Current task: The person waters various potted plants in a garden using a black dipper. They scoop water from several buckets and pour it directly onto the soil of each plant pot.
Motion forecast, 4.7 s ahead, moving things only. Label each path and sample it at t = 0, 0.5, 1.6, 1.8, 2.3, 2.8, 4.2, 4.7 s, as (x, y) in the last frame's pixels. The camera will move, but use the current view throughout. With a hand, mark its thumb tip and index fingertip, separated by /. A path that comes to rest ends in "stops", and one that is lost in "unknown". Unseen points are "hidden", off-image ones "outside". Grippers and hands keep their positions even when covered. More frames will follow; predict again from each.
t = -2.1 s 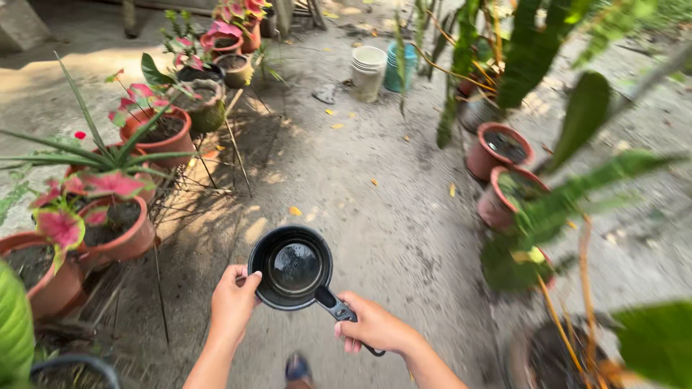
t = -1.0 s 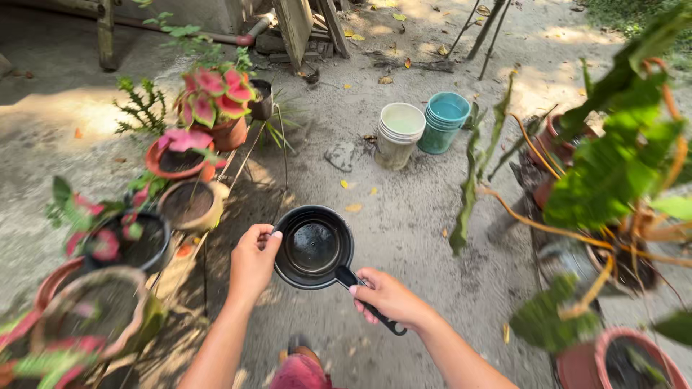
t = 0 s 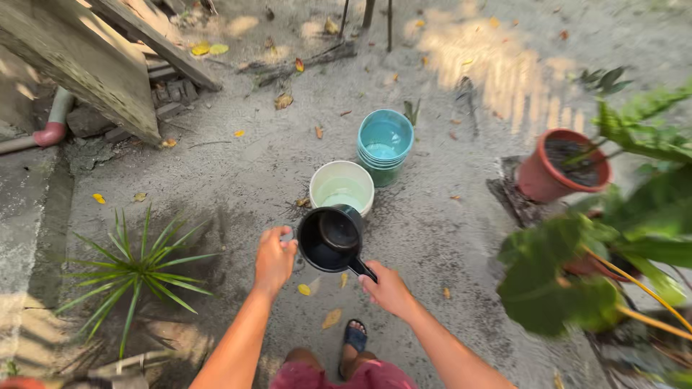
black plastic dipper: (331, 238) (350, 194) (337, 193) (343, 190) (399, 244) outside hidden hidden
left hand: (293, 241)/(287, 230) (324, 192)/(320, 186) (323, 188)/(318, 181) (331, 179)/(325, 174) (389, 223)/(388, 215) outside unknown
right hand: (361, 278)/(361, 272) (356, 223)/(359, 216) (345, 224)/(341, 225) (351, 225)/(345, 223) (384, 291)/(379, 287) outside unknown

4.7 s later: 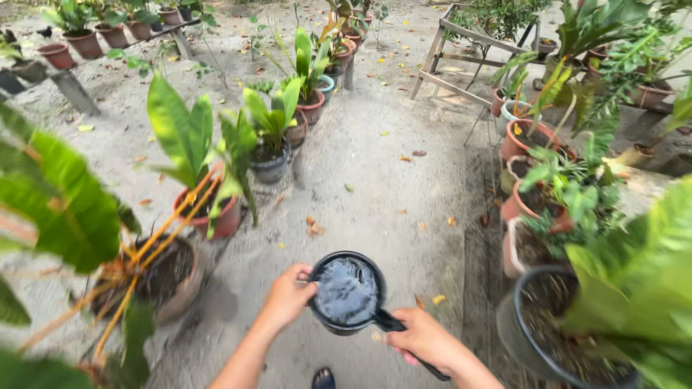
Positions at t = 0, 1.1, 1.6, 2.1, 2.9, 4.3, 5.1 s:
black plastic dipper: (347, 292) (383, 90) (373, 50) (351, 33) (333, 30) (319, 22) (330, 11)
left hand: (317, 282)/(314, 272) (359, 88)/(360, 92) (351, 53)/(353, 56) (331, 45)/(332, 46) (317, 47)/(317, 47) (305, 42)/(304, 42) (316, 21)/(314, 23)
right hand: (385, 336)/(391, 336) (410, 100)/(411, 101) (394, 55)/(395, 56) (374, 32)/(374, 33) (354, 23)/(354, 24) (340, 15)/(341, 16) (349, 8)/(350, 10)

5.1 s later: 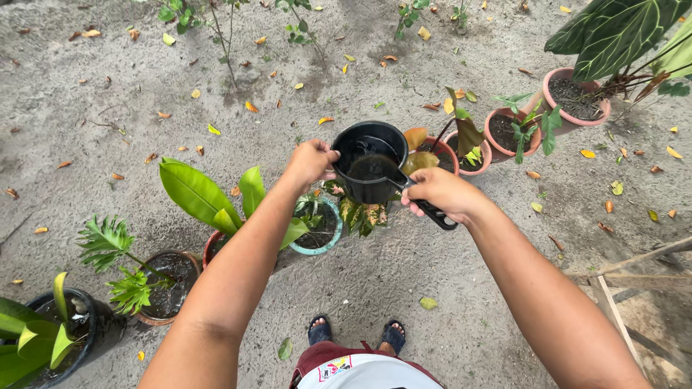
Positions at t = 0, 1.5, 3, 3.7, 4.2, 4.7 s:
black plastic dipper: (371, 161) (430, 139) (447, 119) (422, 116) (428, 116) (451, 134)
left hand: (337, 154)/(332, 154) (384, 151)/(384, 146) (402, 137)/(399, 131) (381, 141)/(376, 132) (386, 139)/(382, 131) (408, 126)/(406, 126)
right hand: (406, 195)/(407, 197) (465, 173)/(459, 167) (478, 153)/(475, 140) (452, 151)/(449, 138) (461, 152)/(455, 141) (495, 161)/(490, 164)

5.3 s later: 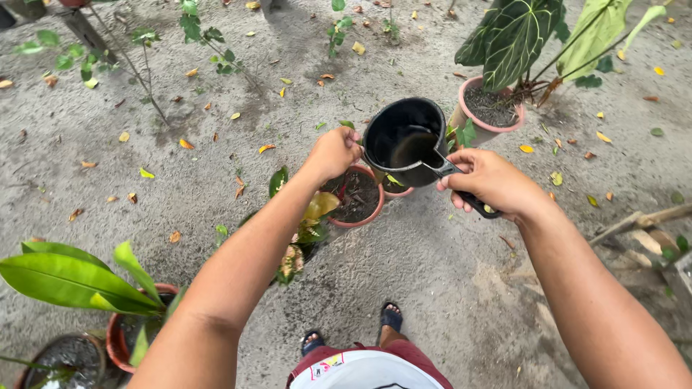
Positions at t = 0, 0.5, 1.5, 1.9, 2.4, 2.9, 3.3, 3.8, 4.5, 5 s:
black plastic dipper: (405, 142) (397, 107) (385, 104) (395, 107) (396, 112) (381, 107) (379, 102) (383, 103) (384, 111) (381, 110)
left hand: (358, 149)/(355, 141) (353, 139)/(347, 131) (347, 138)/(339, 132) (357, 140)/(348, 134) (359, 144)/(349, 137) (347, 139)/(336, 133) (344, 137)/(333, 129) (347, 138)/(337, 130) (349, 144)/(340, 136) (347, 143)/(337, 135)
right hand: (443, 184)/(438, 178) (447, 139)/(435, 132) (436, 129)/(422, 118) (446, 132)/(433, 120) (441, 139)/(432, 123) (425, 131)/(415, 116) (423, 124)/(412, 110) (429, 125)/(418, 110) (428, 134)/(417, 116) (425, 132)/(414, 116)

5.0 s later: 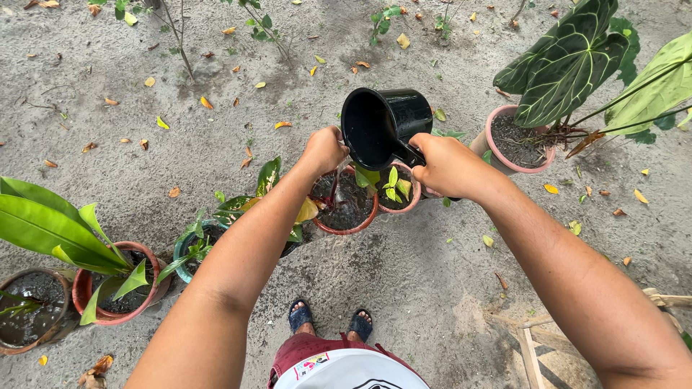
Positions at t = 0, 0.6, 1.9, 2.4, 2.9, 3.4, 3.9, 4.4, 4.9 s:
black plastic dipper: (384, 129) (424, 147) (466, 114) (470, 107) (464, 96) (325, 156) outside outside outside
left hand: (346, 152)/(338, 140) (381, 145)/(376, 135) (415, 141)/(411, 134) (418, 136)/(415, 130) (419, 128)/(416, 123) (296, 179)/(286, 180) outside outside outside
right hand: (417, 170)/(412, 147) (469, 190)/(458, 179) (500, 162)/(498, 138) (506, 162)/(504, 135) (503, 172)/(500, 144) (368, 235)/(368, 204) outside outside outside

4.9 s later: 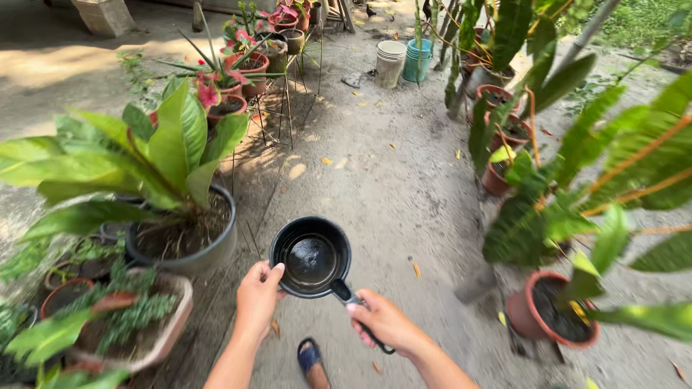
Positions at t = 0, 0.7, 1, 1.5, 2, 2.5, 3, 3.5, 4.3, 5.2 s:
black plastic dipper: (310, 257) (353, 108) (346, 69) (357, 34) (372, 12) outside (389, 18) (397, 51) (387, 68) (409, 16)
left hand: (279, 265)/(273, 281) (334, 105)/(328, 108) (328, 69)/(325, 72) (343, 32)/(341, 30) (359, 11)/(357, 12) outside (377, 8)/(376, 8) (384, 41)/(383, 41) (382, 44)/(382, 46) (410, 15)/(410, 14)
right hand: (349, 308)/(353, 312) (378, 128)/(372, 138) (368, 89)/(368, 94) (371, 48)/(371, 53) (382, 20)/(382, 26) (379, 7)/(379, 12) (391, 24)/(390, 26) (397, 53)/(397, 57) (388, 69)/(387, 72) (400, 17)/(399, 18)

